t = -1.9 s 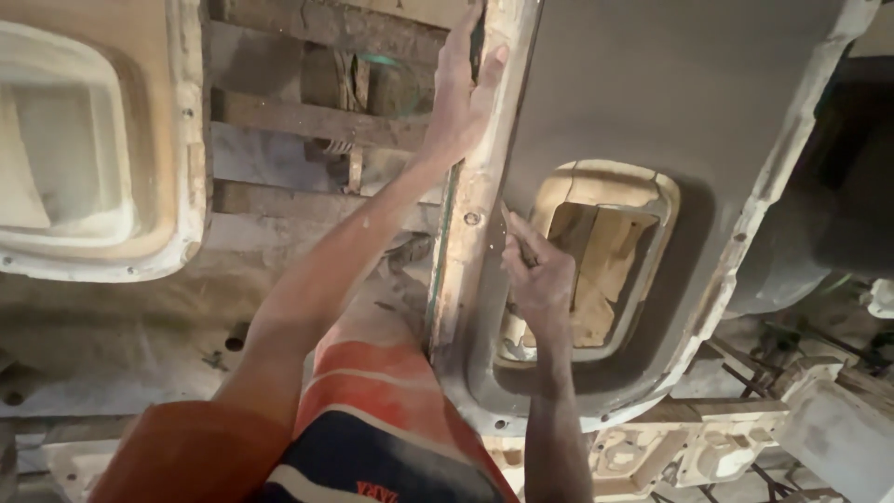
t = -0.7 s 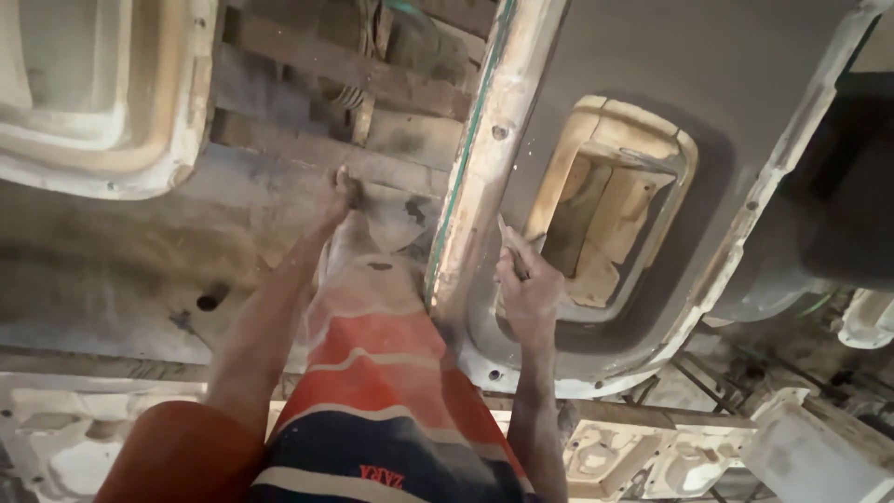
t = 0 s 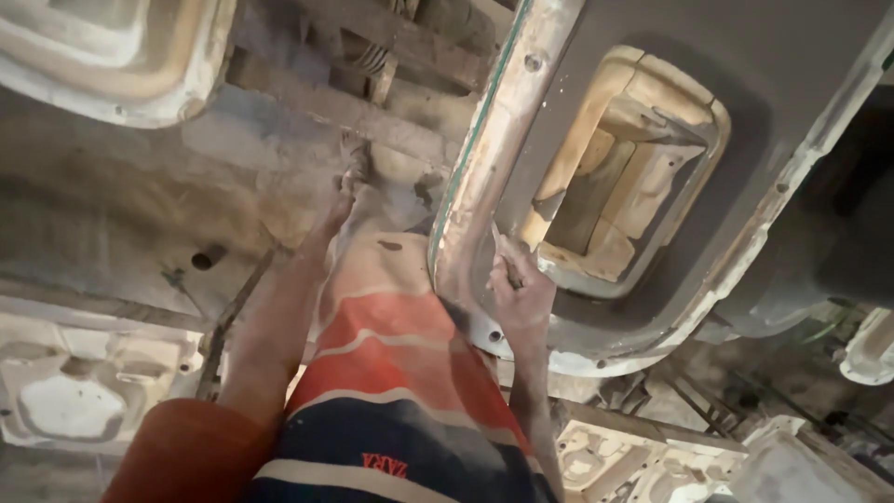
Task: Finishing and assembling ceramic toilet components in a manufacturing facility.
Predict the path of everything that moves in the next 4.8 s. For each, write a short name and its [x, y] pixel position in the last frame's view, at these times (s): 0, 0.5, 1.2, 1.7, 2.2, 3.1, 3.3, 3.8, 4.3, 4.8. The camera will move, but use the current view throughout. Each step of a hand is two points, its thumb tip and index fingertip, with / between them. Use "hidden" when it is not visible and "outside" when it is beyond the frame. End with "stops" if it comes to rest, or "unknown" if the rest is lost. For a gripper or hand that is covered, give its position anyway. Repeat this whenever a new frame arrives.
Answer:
small metal trimming knife: [506, 258] [502, 286] [516, 313] [558, 321] [538, 286] outside outside outside outside outside
thin strip of dark clay: hidden hidden hidden [485, 289] [354, 170] hidden hidden hidden hidden hidden
left hand: [349, 173]/[350, 180] [347, 194]/[353, 197] [352, 249]/[362, 245] [493, 292]/[490, 269] [340, 191]/[335, 180] outside outside outside outside outside
right hand: [498, 261]/[501, 238] [496, 293]/[496, 269] [517, 321]/[507, 299] [553, 326]/[556, 302] [530, 292]/[531, 276] outside outside outside outside outside

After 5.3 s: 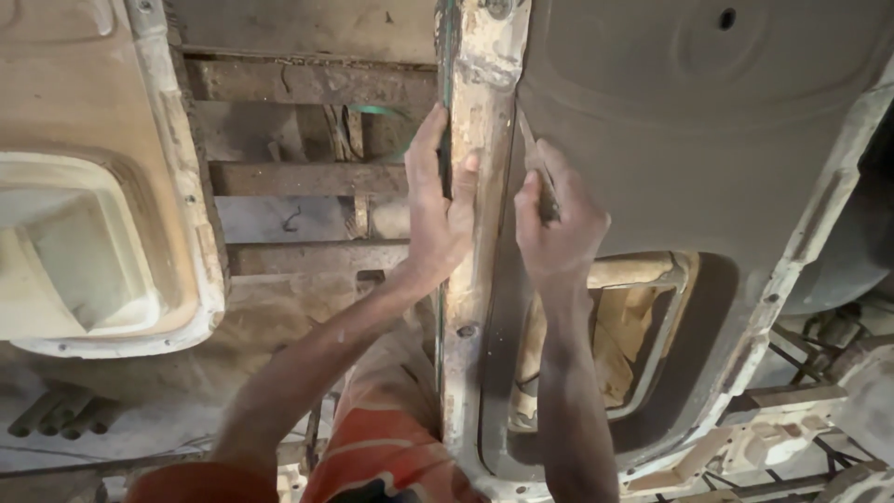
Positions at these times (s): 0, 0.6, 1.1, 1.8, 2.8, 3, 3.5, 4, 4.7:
small metal trimming knife: [536, 165] [534, 196] [535, 246] [529, 261] [521, 293] [519, 300] [520, 339] [513, 366] [513, 374]
left hand: [472, 158]/[438, 111] [429, 158]/[432, 125] [427, 161]/[434, 127] [416, 170]/[437, 136] [485, 214]/[489, 175] [485, 230]/[492, 207] [469, 269]/[485, 248] [427, 301]/[440, 311] [441, 341]/[448, 350]
right hand: [536, 175]/[546, 141] [539, 210]/[543, 187] [538, 250]/[542, 224] [528, 273]/[534, 250] [520, 305]/[524, 285] [518, 301]/[524, 281] [515, 355]/[514, 332] [505, 388]/[508, 363] [508, 385]/[509, 367]

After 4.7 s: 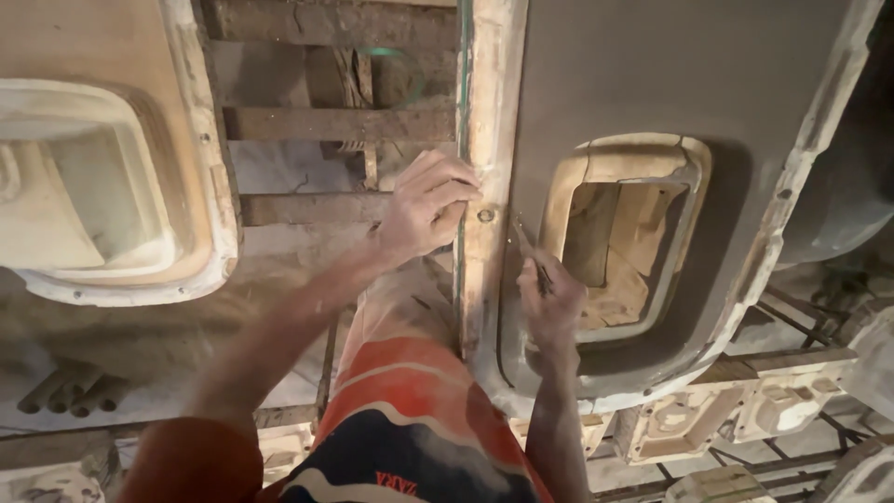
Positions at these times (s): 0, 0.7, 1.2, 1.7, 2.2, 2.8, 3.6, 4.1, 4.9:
small metal trimming knife: [531, 254] [518, 281] [522, 292] [525, 293] [524, 300] [522, 318] [602, 368] [600, 414] [541, 409]
left hand: [463, 195]/[471, 196] [447, 214]/[462, 215] [453, 226]/[468, 227] [451, 234]/[465, 237] [452, 240]/[468, 246] [479, 261]/[494, 260] [491, 357]/[512, 327] [521, 462]/[531, 450] [475, 404]/[467, 388]
right hand: [527, 264]/[527, 248] [526, 289]/[528, 277] [520, 307]/[519, 296] [521, 307]/[521, 290] [520, 314]/[519, 303] [521, 332]/[520, 322] [600, 381]/[596, 373] [592, 414]/[590, 410] [541, 414]/[530, 398]

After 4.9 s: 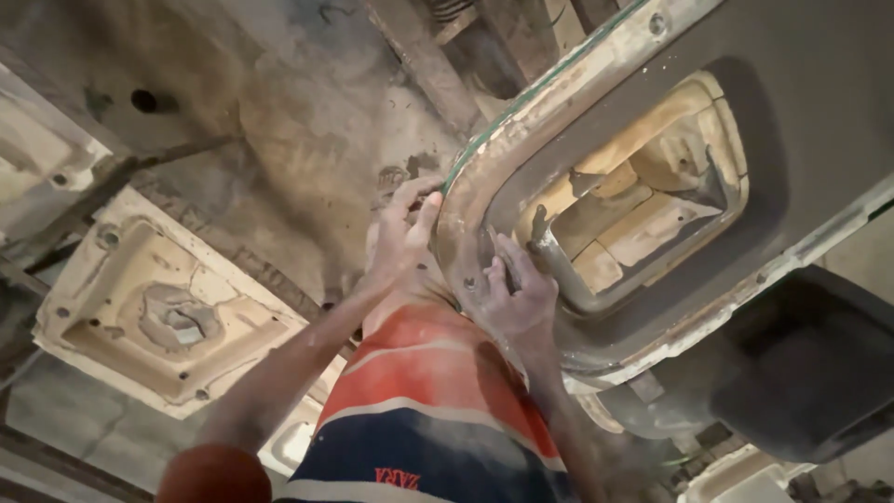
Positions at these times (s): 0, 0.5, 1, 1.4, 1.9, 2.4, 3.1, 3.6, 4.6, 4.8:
small metal trimming knife: [500, 257] [502, 254] [503, 257] [505, 260] [508, 277] [521, 300] [537, 323] [548, 339] [570, 357] [578, 357]
left hand: [437, 199]/[439, 182] [442, 218]/[431, 193] [438, 242]/[422, 219] [441, 266]/[423, 243] [449, 283]/[428, 262] [459, 300]/[437, 280] [466, 311]/[450, 297] [453, 292]/[442, 272] [463, 285]/[446, 262] [464, 272]/[458, 256]
right hand: [496, 262]/[500, 238] [493, 258]/[497, 234] [495, 266]/[493, 239] [499, 272]/[494, 246] [505, 287]/[499, 262] [518, 306]/[509, 284] [537, 332]/[527, 309] [547, 346]/[536, 325] [572, 366]/[560, 345] [578, 365]/[566, 345]

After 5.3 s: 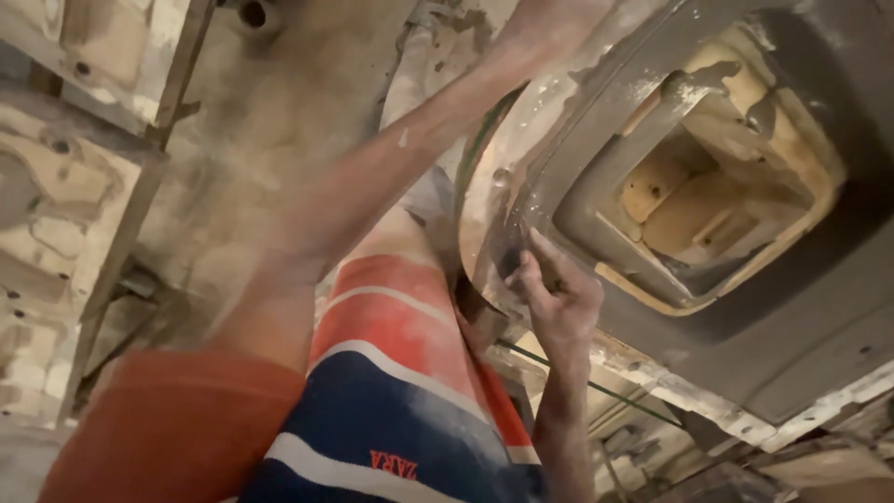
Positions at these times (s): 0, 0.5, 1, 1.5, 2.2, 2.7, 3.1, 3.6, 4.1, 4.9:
small metal trimming knife: [532, 251] [536, 272] [548, 292] [567, 307] [651, 210] [744, 37] [756, 21] [706, 55] [635, 140] [559, 225]
right hand: [525, 258]/[534, 231] [531, 282]/[536, 252] [548, 301]/[546, 272] [564, 319]/[561, 289] [641, 195]/[646, 175] [736, 35]/[768, 22] [749, 26]/[779, 19] [698, 59]/[731, 52] [623, 146]/[641, 125] [559, 230]/[572, 216]

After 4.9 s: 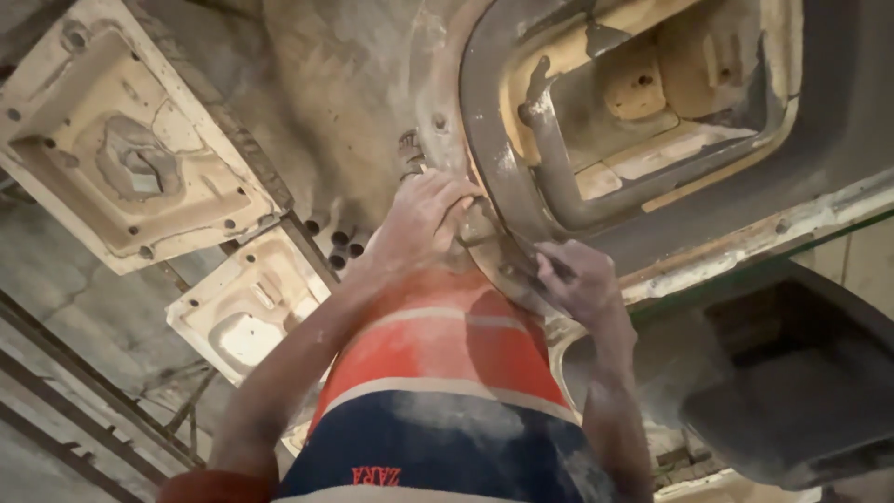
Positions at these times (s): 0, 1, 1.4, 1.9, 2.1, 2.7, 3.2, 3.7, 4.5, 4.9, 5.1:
small metal trimming knife: [539, 256] [555, 271] [554, 275] [571, 286] [585, 304] [593, 303] [618, 305] [710, 298] [554, 311] [561, 334] [512, 303]
left hand: [471, 204]/[477, 193] [491, 261]/[486, 254] [481, 251]/[478, 238] [493, 260]/[494, 246] [501, 268]/[500, 257] [527, 292]/[525, 284] [551, 302]/[547, 291] [586, 344]/[585, 330] [445, 212]/[453, 203] [463, 172]/[464, 166] [482, 167]/[486, 161]
right hand: [542, 258]/[541, 241] [554, 275]/[553, 262] [560, 280]/[561, 266] [577, 292]/[574, 278] [585, 311]/[578, 298] [605, 316]/[593, 302] [628, 313]/[616, 300] [677, 303]/[692, 293] [548, 314]/[553, 307] [550, 320]/[555, 315] [509, 295]/[515, 289]

